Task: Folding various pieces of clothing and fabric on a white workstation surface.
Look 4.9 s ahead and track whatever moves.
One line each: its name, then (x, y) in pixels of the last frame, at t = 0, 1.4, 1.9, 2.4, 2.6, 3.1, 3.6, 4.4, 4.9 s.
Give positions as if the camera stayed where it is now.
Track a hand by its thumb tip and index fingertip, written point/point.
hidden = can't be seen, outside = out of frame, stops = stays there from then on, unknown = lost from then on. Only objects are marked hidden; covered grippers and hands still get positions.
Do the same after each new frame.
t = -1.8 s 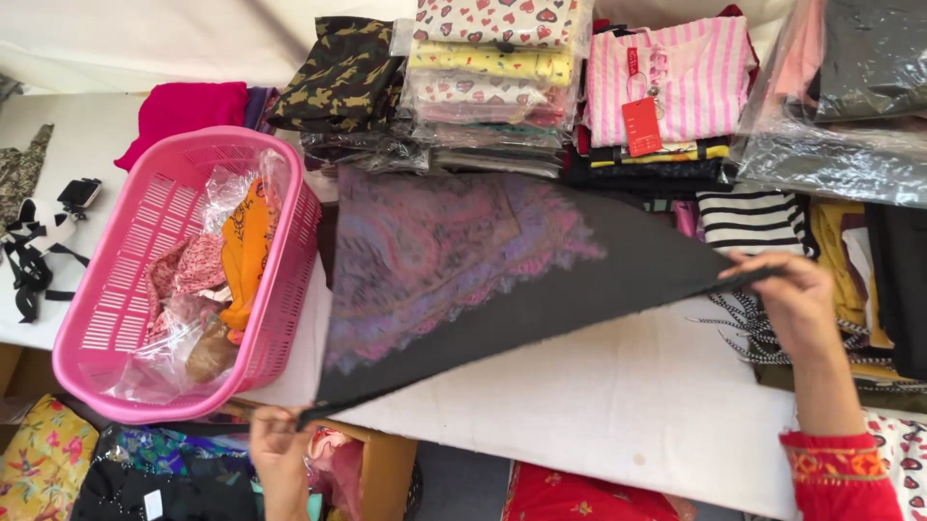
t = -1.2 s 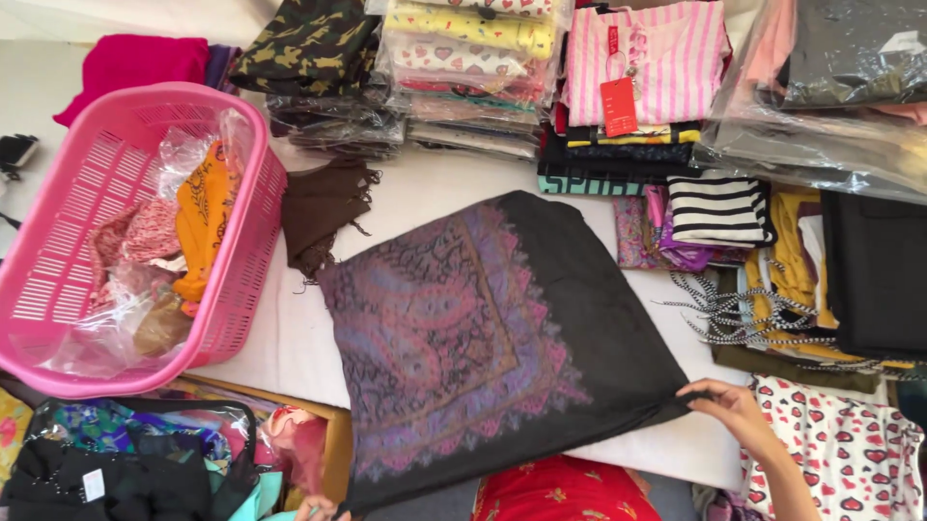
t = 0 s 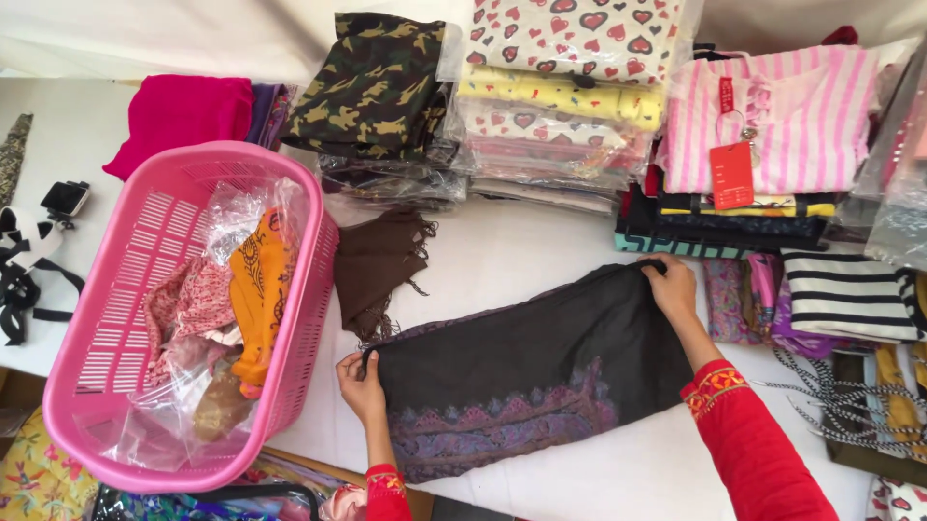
black shawl with purple paisley pattern: (521, 376) (530, 352) (541, 377) (561, 393) (568, 380) (605, 367) (613, 360) (595, 347) (596, 394)
left hand: (375, 354)/(360, 355) (386, 476)/(383, 449) (423, 507)/(424, 494) (450, 477)/(461, 462) (478, 435)/(490, 419) (516, 345)/(539, 313) (633, 315)/(653, 293) (553, 385)/(512, 369) (554, 423)/(532, 410)
right hand: (645, 265)/(643, 257) (750, 368)/(734, 351) (724, 423)/(716, 395) (527, 495)/(539, 429) (485, 452)/(498, 402) (607, 439)/(606, 406) (696, 398)/(706, 385) (663, 360)/(698, 333) (661, 419)/(673, 405)

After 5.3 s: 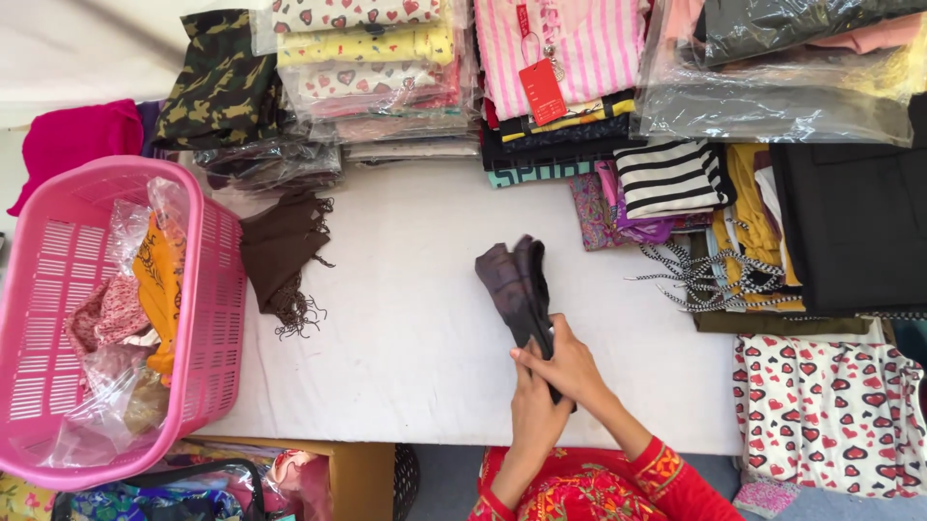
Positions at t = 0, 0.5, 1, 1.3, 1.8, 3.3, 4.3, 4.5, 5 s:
black shawl with purple paisley pattern: (521, 304) (532, 336) (537, 350) (529, 350) (541, 294) (563, 356) (570, 355) (558, 337) (547, 326)
left hand: (560, 387)/(529, 345) (486, 347)/(525, 337) (518, 354)/(519, 346) (519, 357)/(518, 351) (529, 329)/(534, 321) (587, 425)/(596, 371) (556, 334)/(566, 318) (554, 377)/(546, 358) (534, 338)/(505, 330)
right hand: (524, 347)/(549, 322) (560, 343)/(557, 328) (547, 335)/(562, 308) (536, 324)/(537, 302) (561, 304)/(560, 291) (632, 430)/(609, 383) (608, 400)/(598, 367) (590, 365)/(595, 335) (566, 331)/(585, 299)

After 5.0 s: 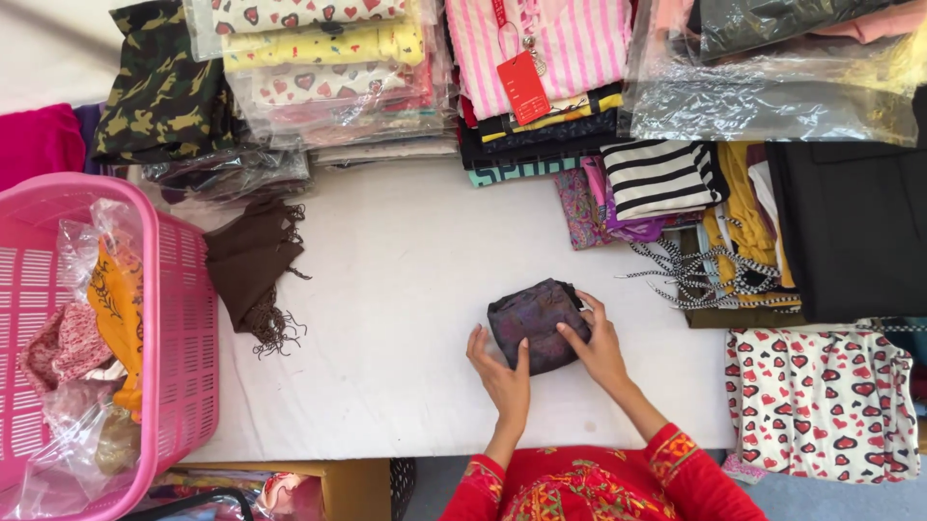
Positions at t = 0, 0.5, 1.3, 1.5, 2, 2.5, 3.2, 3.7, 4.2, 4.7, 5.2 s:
black shawl with purple paisley pattern: (536, 327) (531, 323) (536, 326) (533, 327) (545, 330) (540, 329) (622, 295) (630, 273) (629, 274) (634, 283) (634, 283)
left hand: (523, 342)/(493, 333) (533, 317)/(523, 289) (536, 319)/(516, 289) (515, 324)/(475, 312) (521, 307)/(512, 309) (519, 312)/(503, 310) (587, 271)/(566, 267) (619, 287)/(626, 259) (618, 282)/(620, 251) (629, 328)/(618, 273) (623, 321)/(622, 274)
right hand: (556, 332)/(575, 297) (528, 316)/(522, 285) (541, 310)/(544, 277) (554, 312)/(573, 283) (568, 302)/(583, 293) (567, 308)/(575, 285) (638, 278)/(649, 258) (627, 282)/(642, 253) (619, 278)/(637, 245) (642, 332)/(654, 291) (662, 320)/(656, 276)

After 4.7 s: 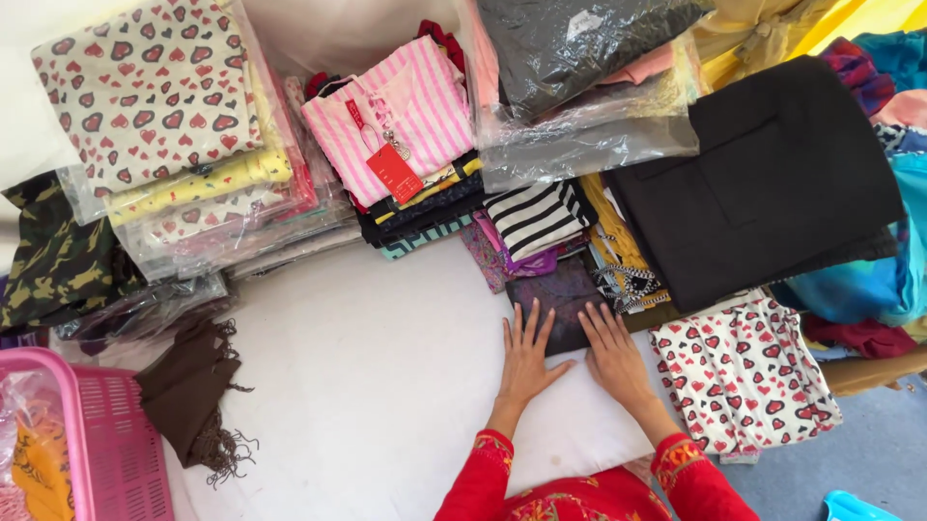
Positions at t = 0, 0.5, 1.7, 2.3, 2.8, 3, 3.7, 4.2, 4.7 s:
turquoise cloth: hidden hidden hidden hidden hidden hidden outside (914, 254) outside
blue, green and orange tie-dye scarf: (862, 285) (862, 285) (862, 285) (862, 285) (862, 285) (862, 285) (862, 285) (810, 259) (859, 189)
left hand: (570, 352)/(545, 305) (566, 345)/(551, 303) (541, 348)/(525, 309) (428, 466)/(418, 445) (438, 501)/(429, 471) (440, 496)/(431, 467) (481, 397)/(458, 383) stops
right hand: (583, 352)/(580, 312) (599, 335)/(580, 297) (547, 296)/(559, 268) (461, 440)/(457, 399) (457, 463)/(446, 426) (491, 481)/(475, 442) (767, 400)/(769, 387) (819, 310)/(865, 288) outside

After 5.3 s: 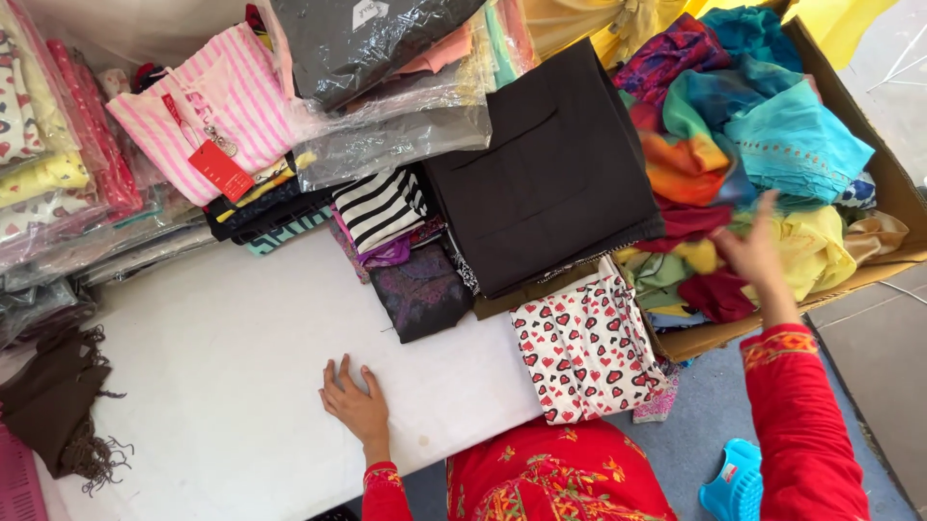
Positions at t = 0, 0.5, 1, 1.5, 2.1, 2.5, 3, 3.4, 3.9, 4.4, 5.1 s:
brown and cream geometric scarf: hidden hidden hidden hidden hidden hidden hidden (661, 126) (661, 126) (661, 126) (643, 239)
blue, green and orange tie-dye scarf: (697, 140) (697, 140) (697, 140) (697, 140) (697, 140) (697, 140) (690, 146) (748, 140) (729, 170) (727, 191) (727, 191)
yellow cloth with dark spots: (701, 255) (701, 255) (715, 276) (749, 246) (726, 260) stops
maroon cloth: (698, 232) (667, 252) (675, 251) (675, 251) (657, 269) (647, 271) (726, 167) stops
right hand: (711, 237)/(748, 208) (647, 273)/(668, 247) (671, 302)/(705, 274) (795, 234)/(796, 236) (687, 329)/(680, 323) (656, 259)/(674, 241) (632, 216)/(633, 185) (790, 199)/(789, 184) (718, 222)/(725, 209) (628, 249)/(635, 239) (639, 262)/(642, 256)

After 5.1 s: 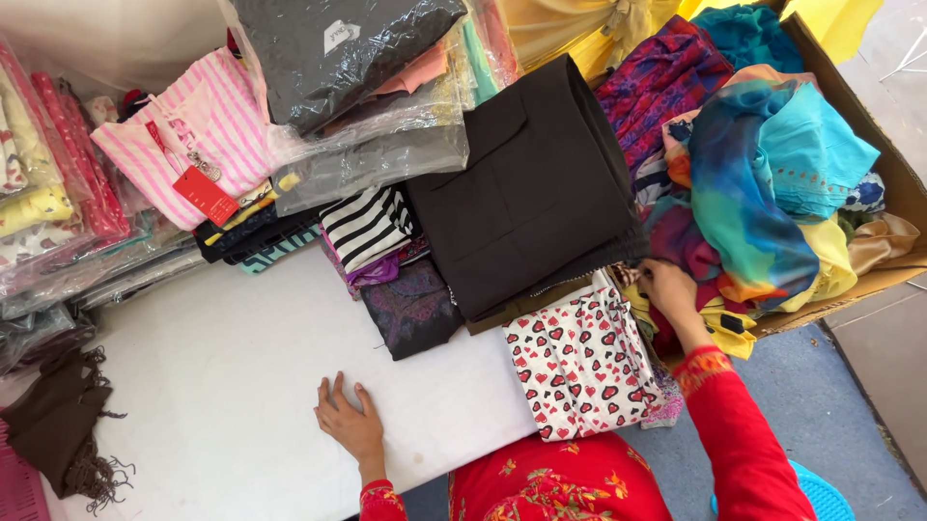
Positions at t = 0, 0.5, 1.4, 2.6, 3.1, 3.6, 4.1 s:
brown and cream geometric scarf: (632, 269) (719, 326) (178, 499) outside outside outside outside
left hand: (358, 385)/(339, 375) (359, 383)/(339, 373) (339, 453)/(349, 430) (326, 448)/(325, 443) (296, 481)/(295, 475) (307, 447)/(303, 432) (306, 459)/(274, 429)
right hand: (640, 275)/(644, 269) (811, 306)/(801, 311) (405, 387)/(402, 378) (324, 462)/(303, 430) (354, 427)/(346, 413) (333, 427)/(333, 407) (391, 375)/(390, 374)

